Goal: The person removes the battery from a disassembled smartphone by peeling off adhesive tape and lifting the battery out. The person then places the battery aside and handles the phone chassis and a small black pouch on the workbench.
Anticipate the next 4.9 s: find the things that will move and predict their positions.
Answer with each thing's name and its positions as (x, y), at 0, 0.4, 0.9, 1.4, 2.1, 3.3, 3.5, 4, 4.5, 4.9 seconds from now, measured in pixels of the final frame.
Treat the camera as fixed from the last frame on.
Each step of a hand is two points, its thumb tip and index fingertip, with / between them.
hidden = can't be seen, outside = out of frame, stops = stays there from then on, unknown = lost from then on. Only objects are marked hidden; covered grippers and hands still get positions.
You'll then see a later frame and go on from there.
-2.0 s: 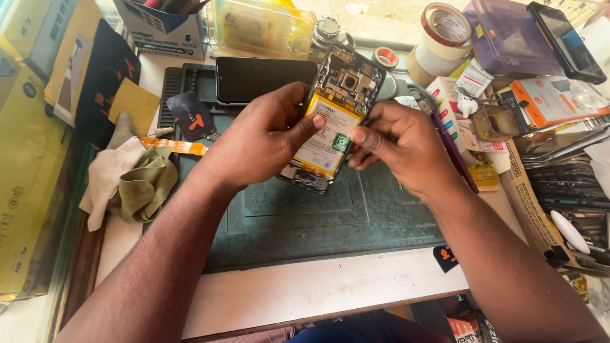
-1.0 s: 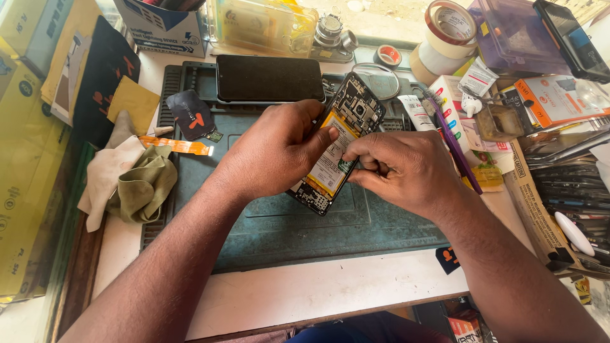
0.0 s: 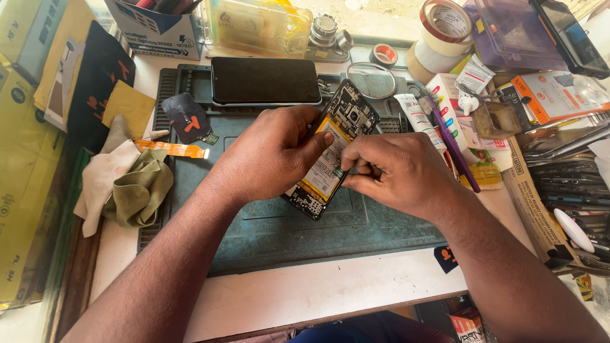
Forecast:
opened smartphone chassis: (331, 149) (328, 151) (324, 146) (325, 147) (316, 150) (311, 158) (311, 161) (322, 169) (304, 148) (335, 109)
yellow-edged phone battery: (324, 161) (321, 163) (319, 158) (320, 159) (312, 162) (305, 167) (305, 170) (315, 176) (302, 158) (327, 136)
left hand: (330, 136)/(320, 140) (329, 136)/(319, 141) (329, 132)/(323, 132) (326, 137)/(327, 135) (318, 136)/(301, 137) (318, 141)/(308, 144) (318, 144)/(307, 147) (328, 152)/(318, 155) (310, 132)/(309, 128) (323, 118)/(304, 101)
right hand: (343, 186)/(348, 164) (344, 176)/(341, 164) (350, 165)/(354, 164) (361, 174)/(364, 170) (338, 182)/(333, 170) (326, 200)/(322, 189) (319, 199)/(324, 183) (328, 204)/(333, 191) (326, 198)/(333, 189) (368, 126)/(368, 130)

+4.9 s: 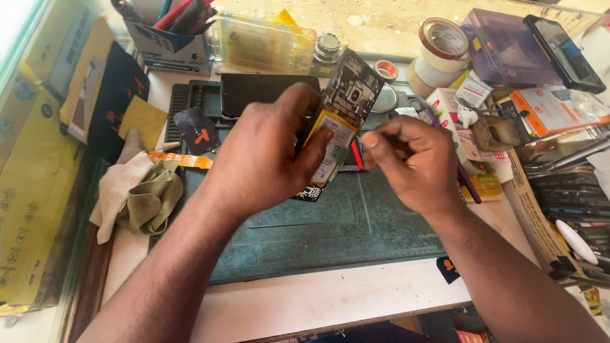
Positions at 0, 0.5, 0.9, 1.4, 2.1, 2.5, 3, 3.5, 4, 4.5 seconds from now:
opened smartphone chassis: (336, 124) (352, 124) (357, 122) (359, 126) (351, 114) (342, 105) (350, 163) (335, 189) (369, 140) (376, 131)
yellow-edged phone battery: (329, 149) (344, 149) (350, 147) (355, 150) (352, 136) (352, 130) (369, 164) (349, 188) (367, 142) hidden
left hand: (326, 133)/(308, 116) (348, 147)/(326, 129) (349, 147)/(327, 122) (351, 140)/(324, 127) (345, 120)/(329, 101) (346, 127)/(341, 101) (358, 143)/(330, 91) (347, 163)/(332, 169) (356, 134)/(335, 155) (360, 142)/(344, 155)
right hand: (369, 139)/(369, 143) (359, 147)/(353, 143) (370, 147)/(368, 146) (390, 137)/(391, 142) (375, 154)/(381, 126) (386, 135)/(382, 127) (396, 141)/(388, 135) (365, 160)/(358, 155) (365, 151)/(351, 182) (376, 141)/(356, 152)

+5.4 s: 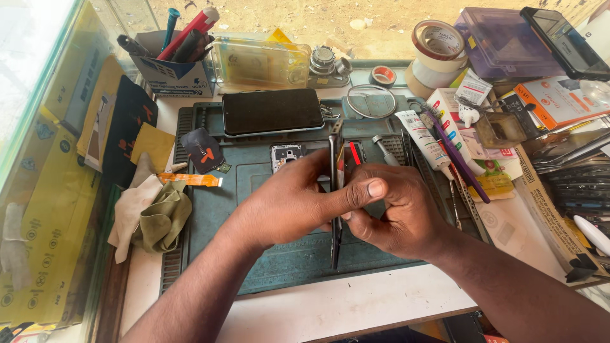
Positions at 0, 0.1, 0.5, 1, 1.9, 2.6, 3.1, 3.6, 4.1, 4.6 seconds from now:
opened smartphone chassis: (336, 192) (335, 198) (334, 195) (328, 186) (340, 189) (339, 188) (340, 195) (353, 194) (356, 197) (351, 199)
yellow-edged phone battery: hidden hidden hidden hidden hidden (346, 171) (347, 178) (360, 178) (361, 183) (356, 193)
left hand: (378, 188)/(354, 183) (377, 189)/(362, 184) (368, 203)/(352, 173) (369, 181)/(325, 173) (371, 225)/(344, 167) (379, 196)/(350, 156) (381, 222)/(356, 181) (399, 212)/(374, 178) (388, 216)/(373, 182) (376, 212)/(360, 200)
right hand: (345, 215)/(355, 211) (346, 219)/(354, 215) (350, 220)/(356, 213) (353, 201)/(346, 189) (354, 214)/(351, 197) (345, 216)/(358, 203) (352, 228)/(358, 215) (363, 232)/(370, 230) (371, 236)/(370, 237) (366, 229)/(366, 237)

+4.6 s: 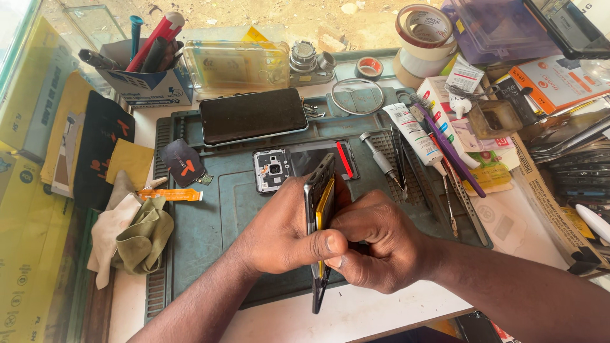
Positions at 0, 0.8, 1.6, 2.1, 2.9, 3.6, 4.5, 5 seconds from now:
opened smartphone chassis: (319, 227) (310, 240) (272, 215) (310, 218) (294, 208) (283, 209) (277, 220) (282, 214)
yellow-edged phone battery: (325, 219) (331, 232) (325, 179) (344, 185) (352, 192) (343, 199) (341, 217) (344, 203)
left hand: (339, 250)/(334, 222) (327, 234)/(336, 232) (297, 199)/(302, 170) (331, 224)/(318, 197) (281, 177)/(304, 163) (285, 171)/(294, 159) (290, 185)/(298, 198) (289, 190)/(293, 192)
right hand: (335, 262)/(339, 266) (344, 250)/(353, 261) (353, 174)/(351, 156) (334, 192)/(343, 171) (336, 191)/(344, 181) (335, 194)/(336, 188) (337, 220)/(338, 201) (338, 193)/(340, 188)

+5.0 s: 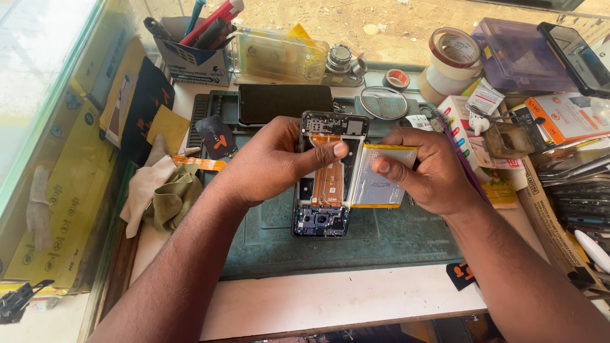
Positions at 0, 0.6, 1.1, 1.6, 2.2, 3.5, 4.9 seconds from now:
opened smartphone chassis: (330, 175) (331, 169) (331, 167) (332, 167) (309, 163) (342, 143) (341, 150)
yellow-edged phone battery: (383, 176) (381, 172) (382, 172) (384, 173) (364, 178) (376, 164) (381, 169)
left hand: (343, 153)/(340, 158) (333, 161)/(332, 149) (334, 161)/(335, 148) (340, 162)/(333, 151) (330, 145)/(322, 117) (336, 127)/(352, 115) (352, 141)/(364, 126)
right hand: (380, 165)/(379, 164) (375, 160)/(376, 159) (373, 163)/(377, 160) (375, 163)/(377, 160) (365, 201)/(347, 163) (364, 179)/(376, 163) (367, 173)/(364, 158)

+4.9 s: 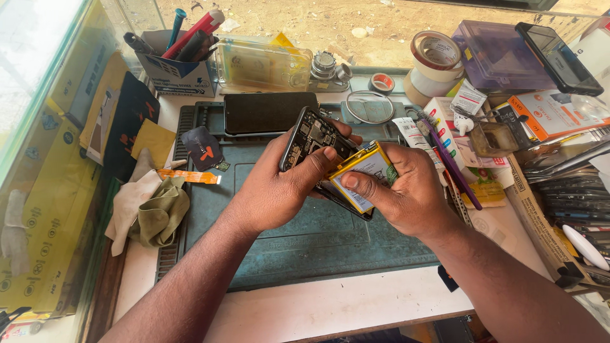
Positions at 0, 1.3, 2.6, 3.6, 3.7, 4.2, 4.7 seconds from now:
opened smartphone chassis: (322, 160) (354, 169) (300, 270) (302, 273) (303, 272) (299, 271) (294, 269)
yellow-edged phone battery: (364, 177) (428, 130) (395, 245) (356, 232) (349, 239) (336, 265) (327, 271)
left hand: (332, 151)/(345, 134) (353, 163)/(364, 132) (283, 267)/(278, 226) (294, 269)/(292, 227) (294, 268)/(293, 226) stops
right hand: (350, 181)/(347, 166) (414, 121)/(413, 105) (391, 266)/(371, 223) (357, 242)/(338, 207) (350, 249)/(333, 215) (339, 276)/(313, 243) (335, 287)/(324, 259)

